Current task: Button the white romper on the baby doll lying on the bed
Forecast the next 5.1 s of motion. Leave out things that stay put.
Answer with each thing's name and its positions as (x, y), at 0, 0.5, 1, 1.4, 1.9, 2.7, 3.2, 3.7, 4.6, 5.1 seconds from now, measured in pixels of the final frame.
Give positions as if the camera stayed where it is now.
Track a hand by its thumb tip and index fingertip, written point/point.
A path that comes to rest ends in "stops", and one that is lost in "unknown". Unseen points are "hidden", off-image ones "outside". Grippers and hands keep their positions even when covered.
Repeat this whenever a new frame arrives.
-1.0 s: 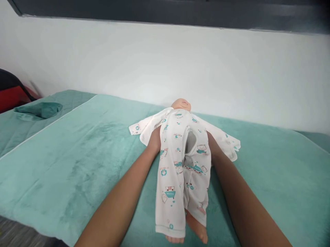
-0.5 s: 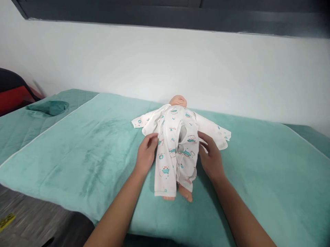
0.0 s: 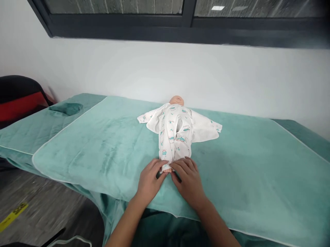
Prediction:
left hand: (168, 171)/(169, 164) (160, 175)/(164, 168) (183, 174)/(187, 161) (189, 172)/(189, 160) (181, 175)/(188, 173) (159, 134)/(161, 132) (155, 140)/(157, 142) (148, 128)/(148, 129) (160, 136)/(164, 131) (162, 126)/(165, 126)
right hand: (174, 171)/(169, 167) (184, 175)/(181, 168) (185, 170)/(184, 165) (194, 167)/(192, 168) (196, 181)/(193, 182) (192, 143)/(188, 144) (196, 144)/(194, 145) (202, 117)/(201, 117) (191, 136)/(188, 133) (188, 115)/(190, 122)

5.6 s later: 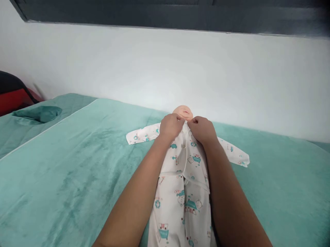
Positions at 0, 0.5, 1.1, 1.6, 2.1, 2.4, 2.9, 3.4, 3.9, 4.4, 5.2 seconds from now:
left hand: (182, 121)/(182, 127) (184, 117)/(184, 120) (186, 119)/(187, 120) (190, 122)/(189, 120) (184, 124)/(184, 118) (183, 126)/(185, 121) (183, 134)/(182, 139) (185, 136)/(184, 137) (188, 136)/(186, 136) (186, 140)/(184, 134) (185, 153)/(183, 153)
right hand: (190, 123)/(192, 128) (191, 116)/(189, 119) (186, 120)/(186, 120) (185, 127)/(186, 122) (182, 127)/(187, 120) (189, 129)/(191, 125) (181, 137)/(189, 142) (190, 139)/(188, 138) (187, 139)/(186, 135) (184, 144)/(182, 136) (185, 153)/(190, 153)

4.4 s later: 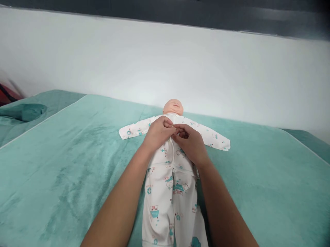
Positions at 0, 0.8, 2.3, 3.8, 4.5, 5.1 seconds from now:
left hand: (175, 131)/(173, 126) (174, 142)/(172, 143) (173, 138)/(173, 137) (179, 144)/(171, 141) (170, 146)/(171, 140) (168, 145)/(170, 139)
right hand: (173, 135)/(172, 128) (174, 143)/(178, 143) (182, 141)/(180, 137) (172, 148)/(173, 141) stops

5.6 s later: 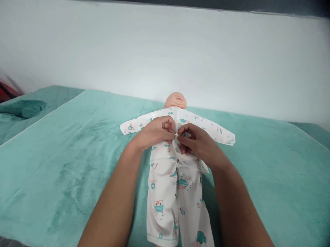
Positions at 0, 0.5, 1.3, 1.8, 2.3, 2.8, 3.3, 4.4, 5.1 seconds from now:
white printed baby romper: (176, 158) (177, 160) (176, 161) (176, 154) (176, 154) (175, 155) (176, 155) (182, 176) (180, 173)
left hand: (172, 140)/(174, 133) (175, 138)/(175, 138) (148, 168)/(149, 167) (126, 135)/(124, 126) (115, 126)/(120, 119) (124, 126)/(126, 115) (123, 137)/(122, 127) outside outside
right hand: (178, 137)/(179, 136) (182, 132)/(182, 135) (192, 162)/(199, 139) (229, 139)/(236, 136) (231, 130)/(229, 126) (224, 130)/(223, 123) (214, 144)/(215, 134) outside outside

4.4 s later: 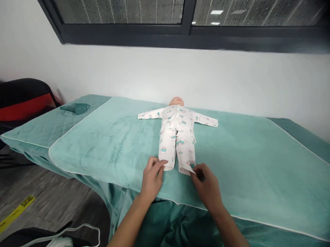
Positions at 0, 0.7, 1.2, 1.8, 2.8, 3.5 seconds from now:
left hand: (162, 166)/(168, 163) (156, 171)/(160, 168) (169, 133)/(171, 125) (173, 132)/(173, 135) (162, 125)/(160, 122) (169, 120)/(167, 115)
right hand: (192, 172)/(194, 173) (197, 174)/(197, 177) (179, 133)/(178, 127) (181, 135)/(178, 135) (191, 124)/(190, 123) (187, 125)/(188, 118)

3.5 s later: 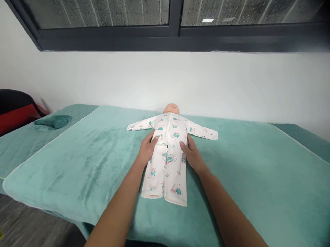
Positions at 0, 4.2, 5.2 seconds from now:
left hand: (159, 136)/(158, 130) (118, 215)/(122, 193) (167, 116)/(171, 113)
right hand: (181, 142)/(183, 132) (235, 149)/(234, 134) (174, 117)/(172, 116)

